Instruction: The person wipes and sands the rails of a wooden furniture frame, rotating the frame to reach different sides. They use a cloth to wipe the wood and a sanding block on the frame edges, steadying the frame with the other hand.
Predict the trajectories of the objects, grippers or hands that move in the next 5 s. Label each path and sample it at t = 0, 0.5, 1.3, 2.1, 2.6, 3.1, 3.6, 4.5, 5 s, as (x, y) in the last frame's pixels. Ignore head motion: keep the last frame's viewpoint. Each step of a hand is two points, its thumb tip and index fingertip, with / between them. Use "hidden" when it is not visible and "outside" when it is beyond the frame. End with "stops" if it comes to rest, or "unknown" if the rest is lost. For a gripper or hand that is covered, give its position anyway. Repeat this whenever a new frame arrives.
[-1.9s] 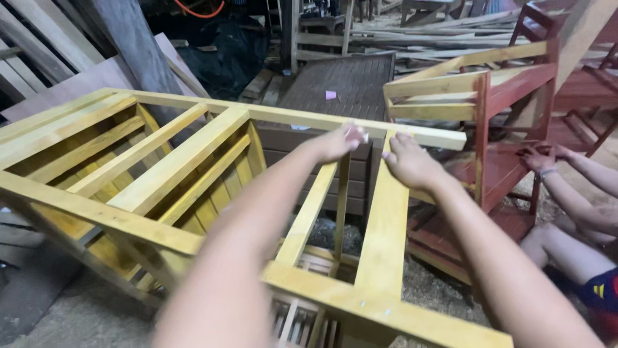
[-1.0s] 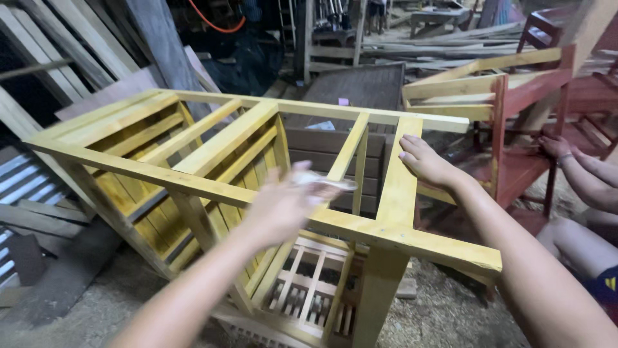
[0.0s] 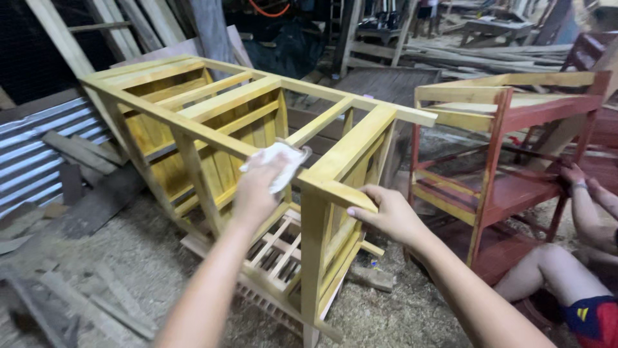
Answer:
white-backed reddish sandpaper sheet: (277, 164) (246, 157) (268, 175) (281, 176) (346, 198) (241, 151) (217, 138) (209, 139) (179, 128)
left hand: (277, 179)/(285, 161) (258, 162)/(268, 154) (302, 186)/(310, 172) (319, 199)/(334, 188) (360, 217)/(377, 205) (259, 168)/(271, 152) (227, 147)/(235, 140) (220, 146)/(232, 142) (197, 129)/(203, 124)
right hand: (346, 214)/(350, 198) (350, 214)/(358, 201) (351, 222)/(357, 206) (354, 222)/(357, 210) (357, 218)/(361, 207) (365, 212)/(376, 186) (292, 180)/(306, 149) (285, 173)/(285, 165) (267, 175)/(276, 160)

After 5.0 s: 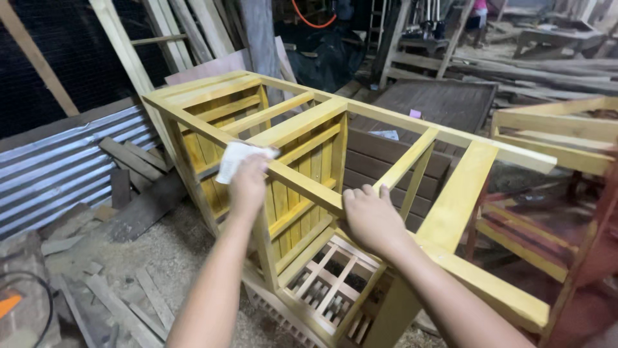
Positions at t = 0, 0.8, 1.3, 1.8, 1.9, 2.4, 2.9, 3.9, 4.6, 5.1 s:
white-backed reddish sandpaper sheet: (243, 160) (259, 166) (194, 145) (179, 133) (193, 140) (203, 148) (203, 143) (211, 136) (254, 123) (293, 99)
left hand: (263, 162)/(268, 156) (279, 175)/(288, 170) (218, 137)/(227, 135) (205, 125)/(212, 126) (219, 136)/(225, 139) (224, 142)/(230, 141) (230, 143)/(233, 140) (236, 147)/(244, 148) (257, 116)/(267, 129) (283, 65)/(301, 78)
right hand: (343, 220)/(353, 203) (345, 230)/(356, 210) (304, 208)/(331, 182) (269, 189)/(267, 158) (268, 190)/(264, 156) (268, 181)/(261, 155) (264, 182)/(259, 153) (252, 171)/(277, 179) (332, 135)/(352, 138) (411, 103)/(417, 118)

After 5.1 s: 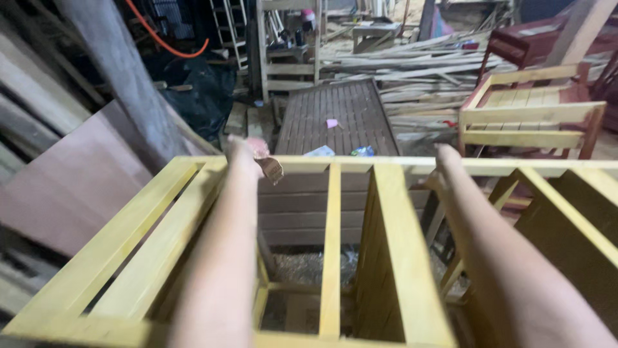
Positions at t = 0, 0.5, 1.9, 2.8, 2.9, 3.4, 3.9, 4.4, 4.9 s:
yellow wooden shelf frame: (381, 280) (387, 275) (394, 258) (391, 258) (391, 260) (390, 241) (384, 231) (391, 237) (374, 263)
white-backed reddish sandpaper sheet: (265, 165) (283, 171) (272, 144) (263, 159) (261, 160) (255, 150) (255, 160) (248, 165) (245, 180)
left hand: (234, 124)/(263, 134) (258, 137)/(264, 147) (247, 110)/(257, 117) (240, 127)/(247, 134) (235, 128)/(241, 134) (235, 123)/(234, 129) (230, 132)/(233, 134) (209, 135)/(225, 143) (211, 151)/(218, 163)
right hand: (427, 132)/(420, 143) (431, 143)/(430, 152) (462, 123)/(456, 123) (484, 129)/(467, 125) (485, 131)/(466, 134) (473, 121)/(467, 125) (459, 129)/(454, 133) (470, 137)/(467, 138) (503, 153)/(501, 152)

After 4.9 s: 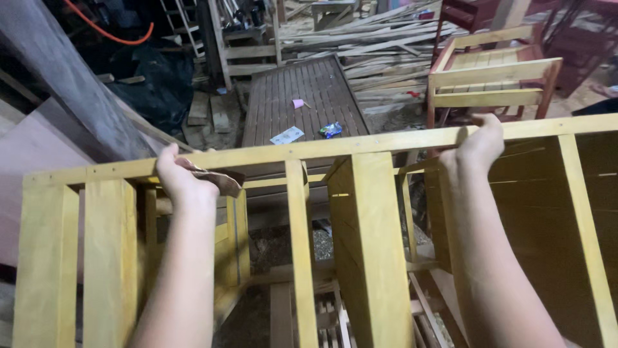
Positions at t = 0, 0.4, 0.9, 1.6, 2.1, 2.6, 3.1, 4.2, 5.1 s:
yellow wooden shelf frame: (359, 246) (364, 275) (367, 252) (352, 251) (347, 258) (343, 251) (333, 242) (342, 265) (371, 263)
white-backed reddish sandpaper sheet: (212, 177) (216, 209) (215, 197) (229, 251) (250, 276) (264, 304) (253, 336) (158, 331) (192, 346)
left hand: (170, 149)/(179, 162) (178, 181)/(187, 193) (184, 176)/(187, 184) (201, 232)/(203, 236) (217, 255)/(223, 255) (228, 274)/(237, 275) (228, 286)/(238, 296) (213, 304)/(190, 299) (246, 313)/(225, 309)
right hand: (474, 118)/(472, 117) (496, 152)/(480, 148) (496, 135)/(472, 148) (470, 200)/(449, 211) (473, 225)/(454, 231) (343, 242)/(369, 211) (342, 257)/(351, 227) (352, 310)/(373, 269) (393, 291)/(406, 269)

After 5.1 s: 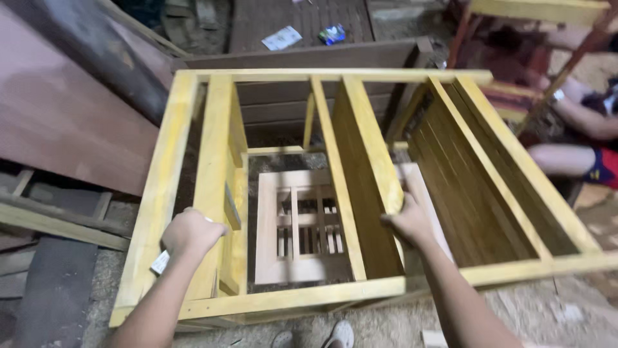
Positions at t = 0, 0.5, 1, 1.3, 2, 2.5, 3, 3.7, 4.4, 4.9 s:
yellow wooden shelf frame: (362, 189) (363, 190) (366, 190) (368, 190) (341, 191) (355, 186) (366, 189) (381, 189) (368, 199) (368, 199)
white-backed reddish sandpaper sheet: (162, 260) (155, 255) (156, 258) (153, 261) (152, 293) (161, 271) (163, 257) (187, 258) (184, 252) (211, 214)
left hand: (221, 230)/(199, 225) (218, 224)/(188, 214) (219, 228)/(189, 217) (218, 233)/(189, 226) (208, 266)/(184, 263) (219, 243)/(191, 236) (224, 228)/(198, 218) (242, 232)/(218, 222) (247, 221)/(216, 244) (233, 167)/(233, 186)
right hand: (382, 218)/(399, 196) (377, 227)/(393, 203) (375, 231)/(394, 208) (377, 230)/(393, 204) (356, 236)/(371, 206) (377, 228)/(393, 197) (385, 228)/(395, 206) (397, 231)/(412, 206) (381, 221)/(407, 191) (289, 237)/(301, 203)

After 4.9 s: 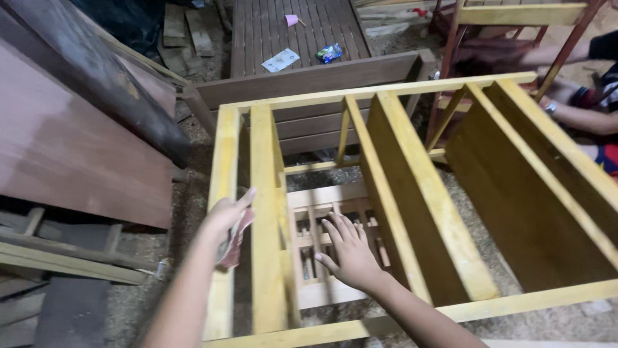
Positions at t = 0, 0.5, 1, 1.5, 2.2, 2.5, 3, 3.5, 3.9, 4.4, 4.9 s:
white-backed reddish sandpaper sheet: (235, 239) (269, 226) (269, 237) (274, 240) (254, 223) (257, 179) (265, 192) (278, 244) (270, 162) stops
left hand: (254, 189)/(254, 208) (288, 211)/(266, 195) (260, 229)/(264, 214) (275, 229)/(288, 226) (249, 234)/(267, 228) (259, 190)/(272, 176) (248, 197)/(265, 188) (266, 249)/(285, 250) (269, 174)/(279, 179) (273, 173)/(280, 178) (272, 171)/(279, 174)
right hand: (318, 256)/(327, 220) (255, 250)/(272, 220) (261, 248)/(266, 230) (279, 240)/(283, 228) (247, 265)/(286, 235) (249, 265)/(285, 239) (247, 271)/(283, 245) (253, 271)/(289, 266) (256, 274)/(288, 276) (255, 274)/(284, 279) (254, 243)/(281, 247)

